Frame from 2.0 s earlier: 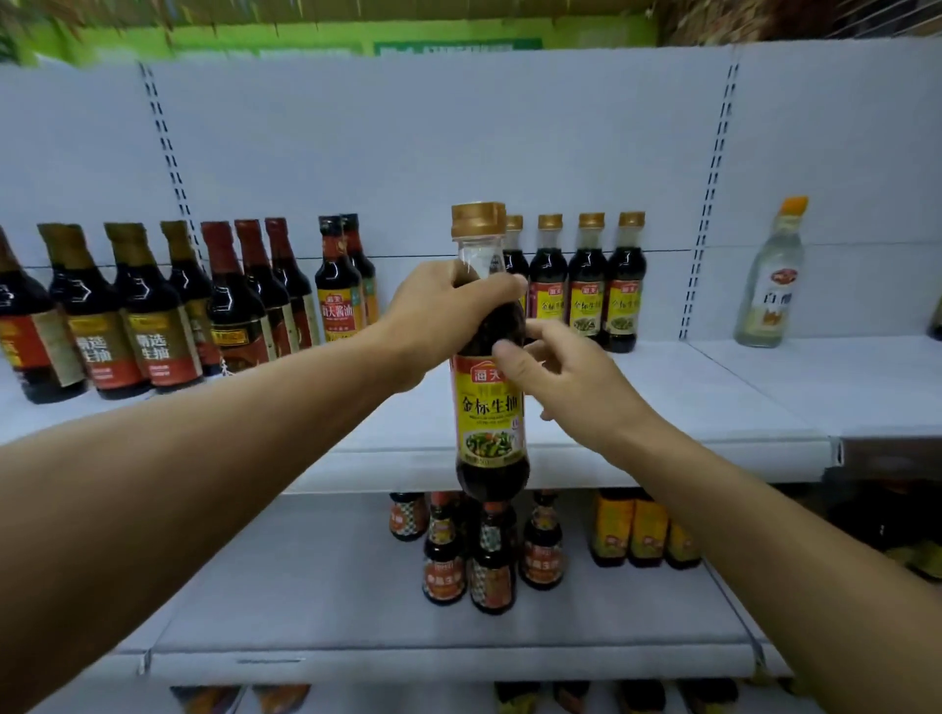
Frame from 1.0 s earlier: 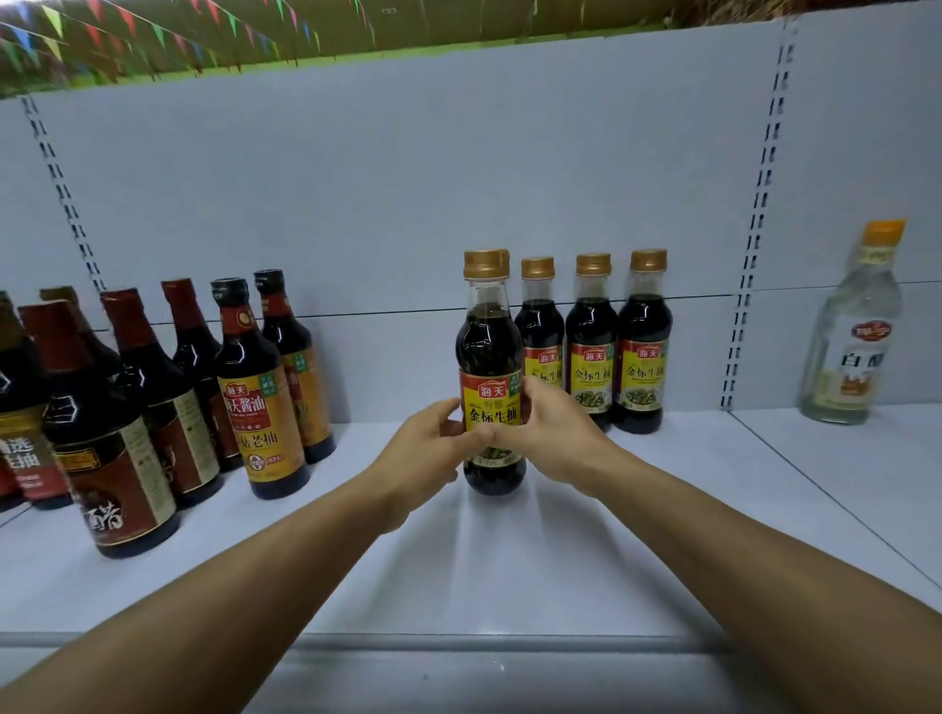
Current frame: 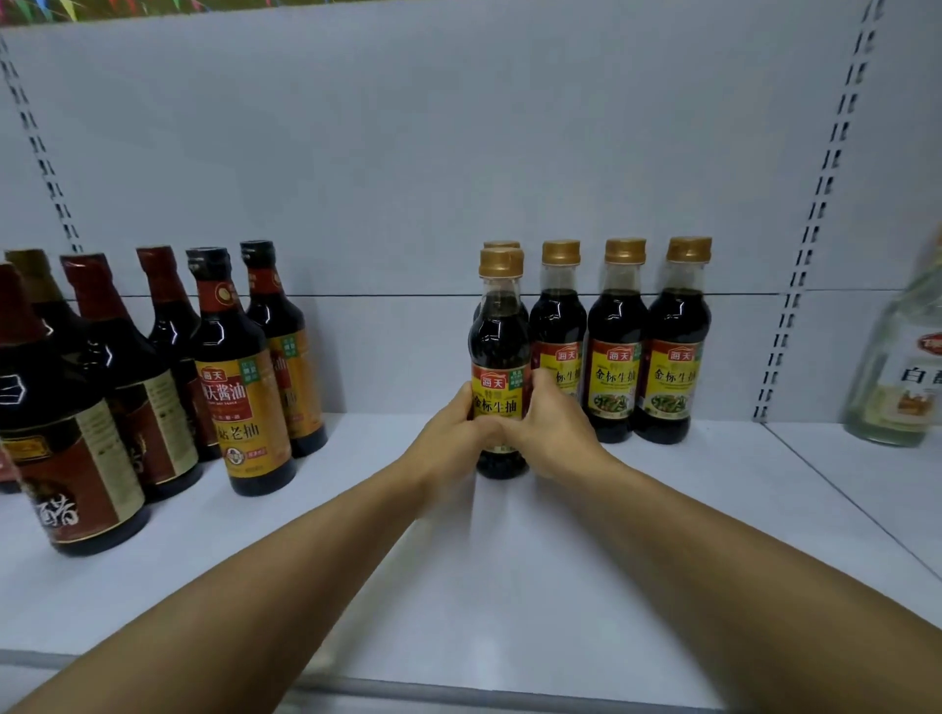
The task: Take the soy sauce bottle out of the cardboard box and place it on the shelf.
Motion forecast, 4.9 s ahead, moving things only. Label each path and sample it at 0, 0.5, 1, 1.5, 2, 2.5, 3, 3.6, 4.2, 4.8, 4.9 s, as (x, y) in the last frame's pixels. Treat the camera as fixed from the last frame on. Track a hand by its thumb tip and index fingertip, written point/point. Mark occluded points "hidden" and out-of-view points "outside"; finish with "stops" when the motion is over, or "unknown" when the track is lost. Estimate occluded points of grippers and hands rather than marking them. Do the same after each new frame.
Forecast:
left hand: (507, 440)/(521, 390) (486, 462)/(510, 388) (485, 468)/(508, 396) (479, 487)/(476, 409) (353, 634)/(355, 504) outside outside outside outside outside outside
right hand: (471, 418)/(511, 386) (471, 416)/(508, 384) (481, 424)/(512, 384) (483, 431)/(492, 434) (350, 570)/(393, 502) outside outside outside outside outside outside

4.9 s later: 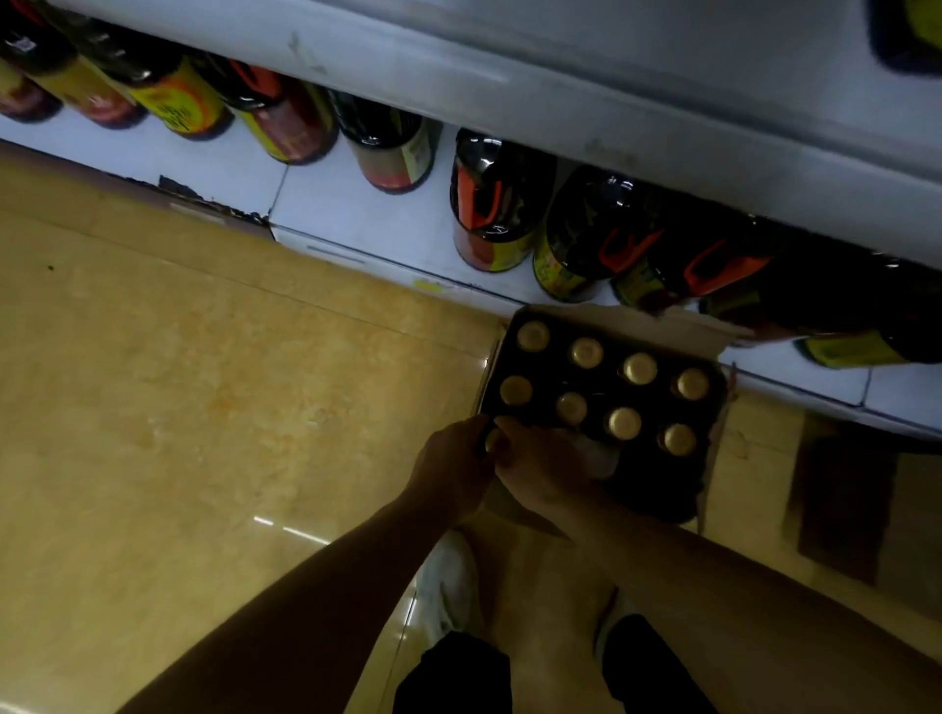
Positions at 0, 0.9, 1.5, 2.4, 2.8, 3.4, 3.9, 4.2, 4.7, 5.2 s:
gold-capped soy sauce bottle with yellow label: (495, 443) (520, 444) (591, 461) hidden hidden hidden hidden hidden hidden hidden
left hand: (493, 442)/(498, 422) (508, 439)/(522, 417) (581, 471)/(582, 387) unknown
right hand: (495, 439)/(494, 417) (503, 449)/(511, 408) (560, 449)/(567, 393) unknown

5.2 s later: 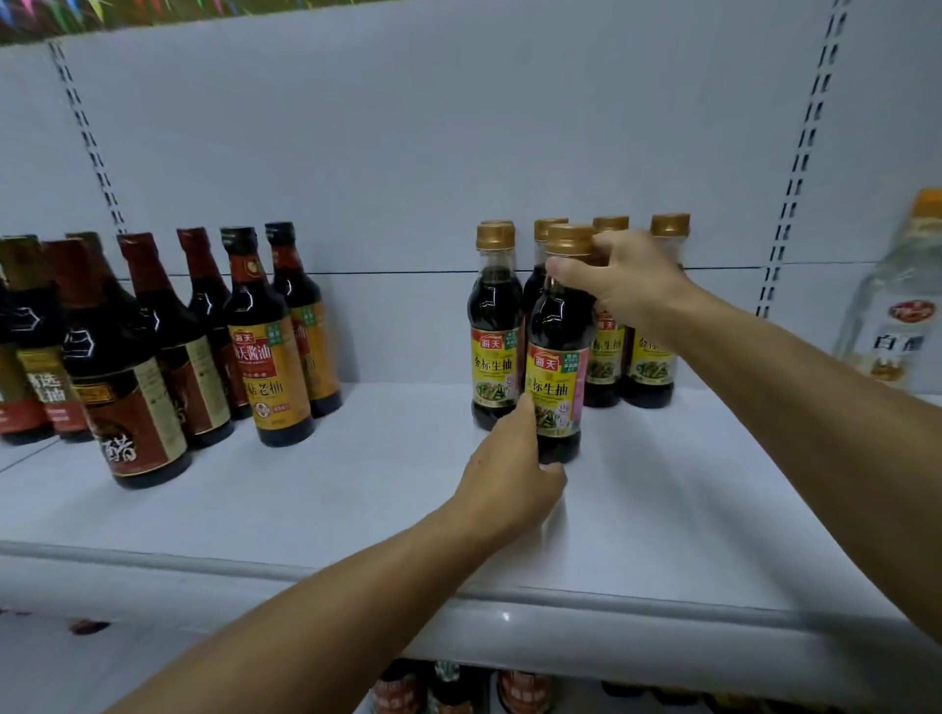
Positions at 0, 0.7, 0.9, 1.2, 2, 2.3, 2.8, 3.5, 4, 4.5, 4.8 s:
gold-capped soy sauce bottle with yellow label: (559, 347) (552, 332) (555, 329) (552, 327) (554, 327) (559, 334) (559, 334) (559, 334) (559, 334) hidden hidden
left hand: (557, 464)/(555, 398) (601, 464)/(569, 387) (602, 467)/(568, 395) (608, 462)/(569, 395) (586, 465)/(550, 395) (561, 486)/(528, 408) (445, 623)/(427, 494) outside/(362, 667) outside outside outside
right hand: (545, 260)/(549, 269) (540, 252)/(540, 257) (550, 253)/(552, 240) (545, 252)/(552, 241) (543, 267)/(570, 247) (541, 312)/(573, 286) (433, 454)/(453, 449) (277, 707)/(290, 666) outside outside outside

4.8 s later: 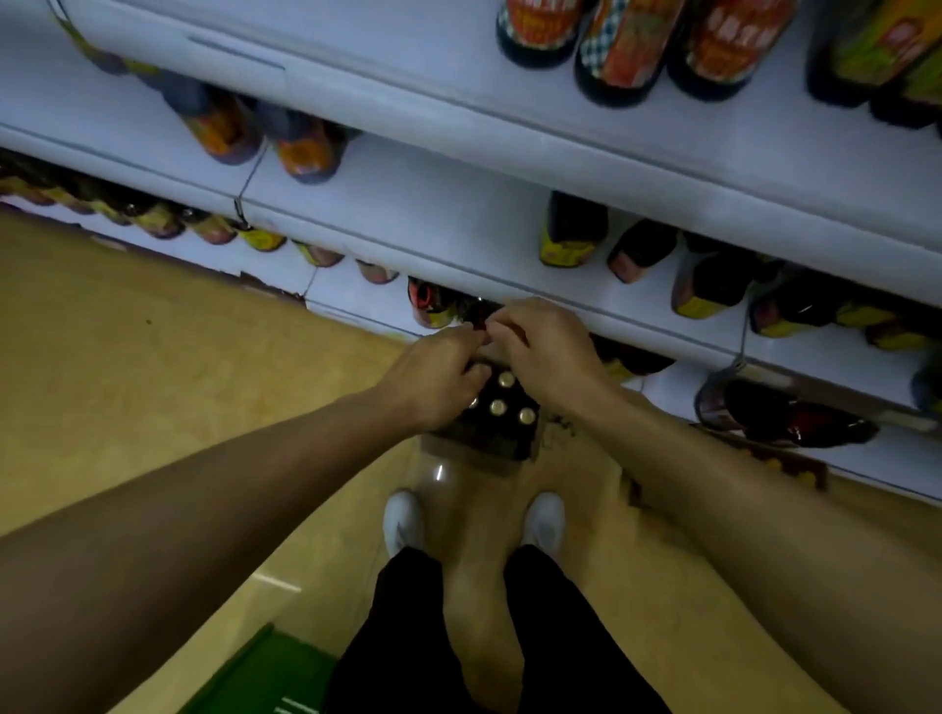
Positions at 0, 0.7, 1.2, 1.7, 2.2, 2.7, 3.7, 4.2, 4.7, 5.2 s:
gold-capped soy sauce bottle with yellow label: (442, 391) (442, 391) (442, 391) (442, 394) (439, 395) (441, 389) (436, 310) (441, 32) hidden hidden
left hand: (487, 360)/(496, 343) (464, 396)/(460, 392) (448, 406)/(445, 391) (430, 399)/(444, 394) (429, 399)/(439, 395) (438, 393)/(442, 372) (465, 306)/(461, 290) outside unknown
right hand: (495, 321)/(488, 330) (472, 383)/(478, 400) (454, 398)/(457, 393) (442, 398)/(441, 385) (438, 396)/(439, 388) (438, 392)/(441, 376) (418, 278)/(434, 261) outside unknown

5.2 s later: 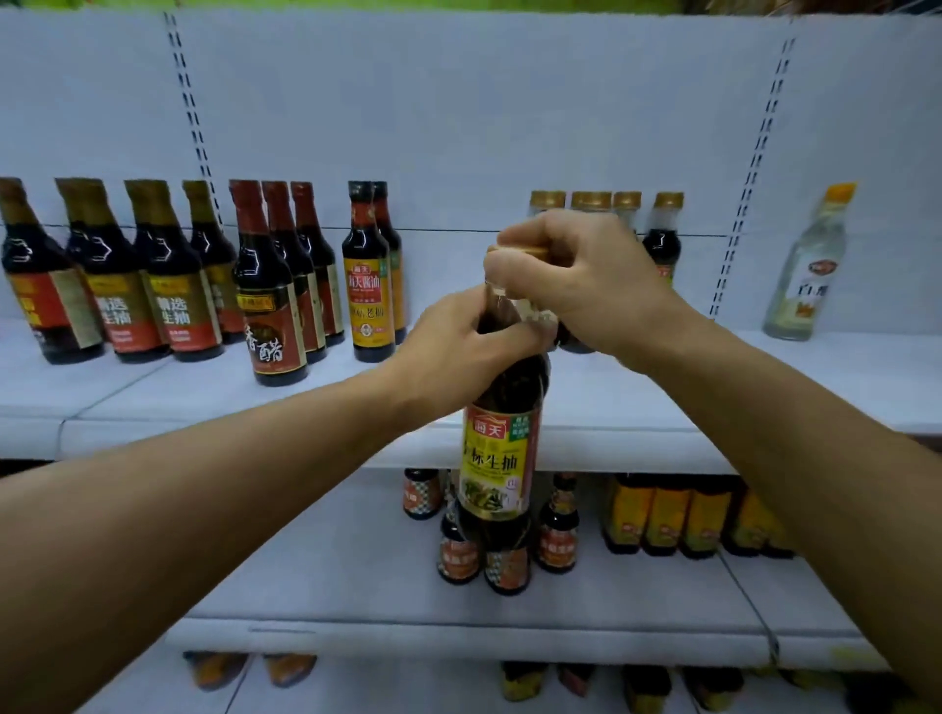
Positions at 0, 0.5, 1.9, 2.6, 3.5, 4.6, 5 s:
gold-capped soy sauce bottle with yellow label: (505, 405) (605, 307) (607, 286) (614, 295) (614, 295) (614, 295) hidden
left hand: (552, 322)/(546, 330) (669, 222)/(665, 223) (663, 363)/(645, 352) (664, 349)/(638, 339) (666, 378)/(641, 356) (594, 665)/(602, 656) outside
right hand: (489, 255)/(492, 246) (622, 183)/(630, 145) (631, 210)/(636, 189) (633, 229)/(651, 183) (640, 269)/(652, 231) (549, 606)/(553, 616) outside

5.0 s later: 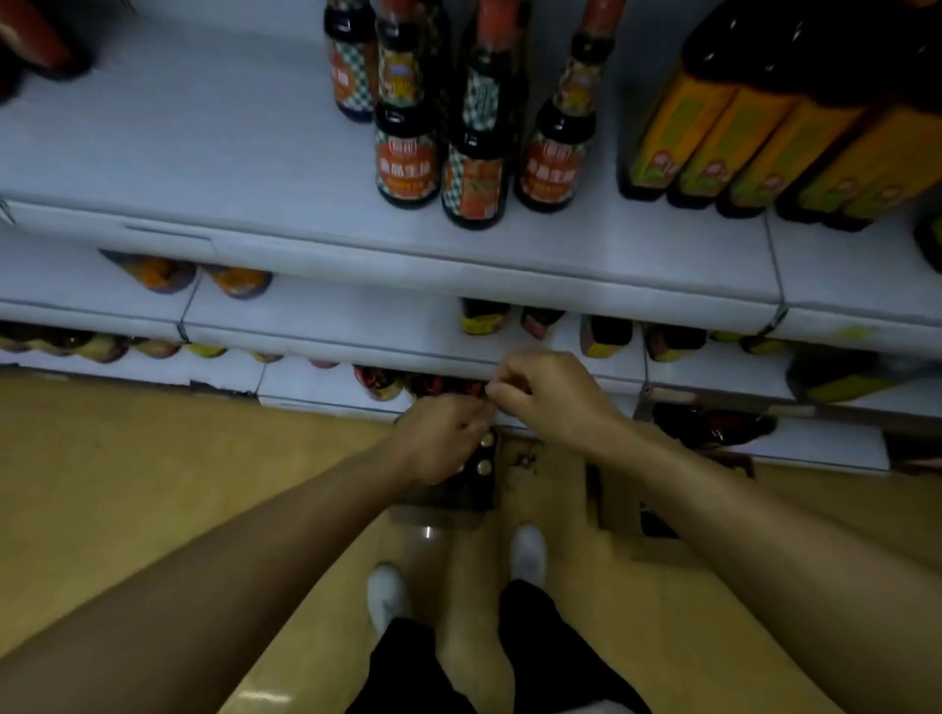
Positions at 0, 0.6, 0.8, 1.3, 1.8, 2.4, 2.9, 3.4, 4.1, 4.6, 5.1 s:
gold-capped soy sauce bottle with yellow label: (428, 463) (428, 463) (428, 463) (428, 463) (421, 463) (422, 460) (419, 442) (400, 394) (330, 241) hidden hidden
left hand: (485, 415)/(495, 417) (435, 499)/(435, 497) (434, 494)/(434, 487) (423, 483)/(424, 467) (421, 483)/(419, 465) (427, 476)/(424, 450) (434, 459)/(431, 438) (420, 404)/(414, 385) (402, 249)/(391, 205) unknown
right hand: (490, 383)/(499, 395) (484, 477)/(483, 482) (465, 480)/(464, 477) (428, 469)/(424, 457) (426, 466)/(424, 454) (417, 458)/(417, 444) (412, 442)/(415, 425) (393, 380)/(395, 348) (268, 123)/outside unknown

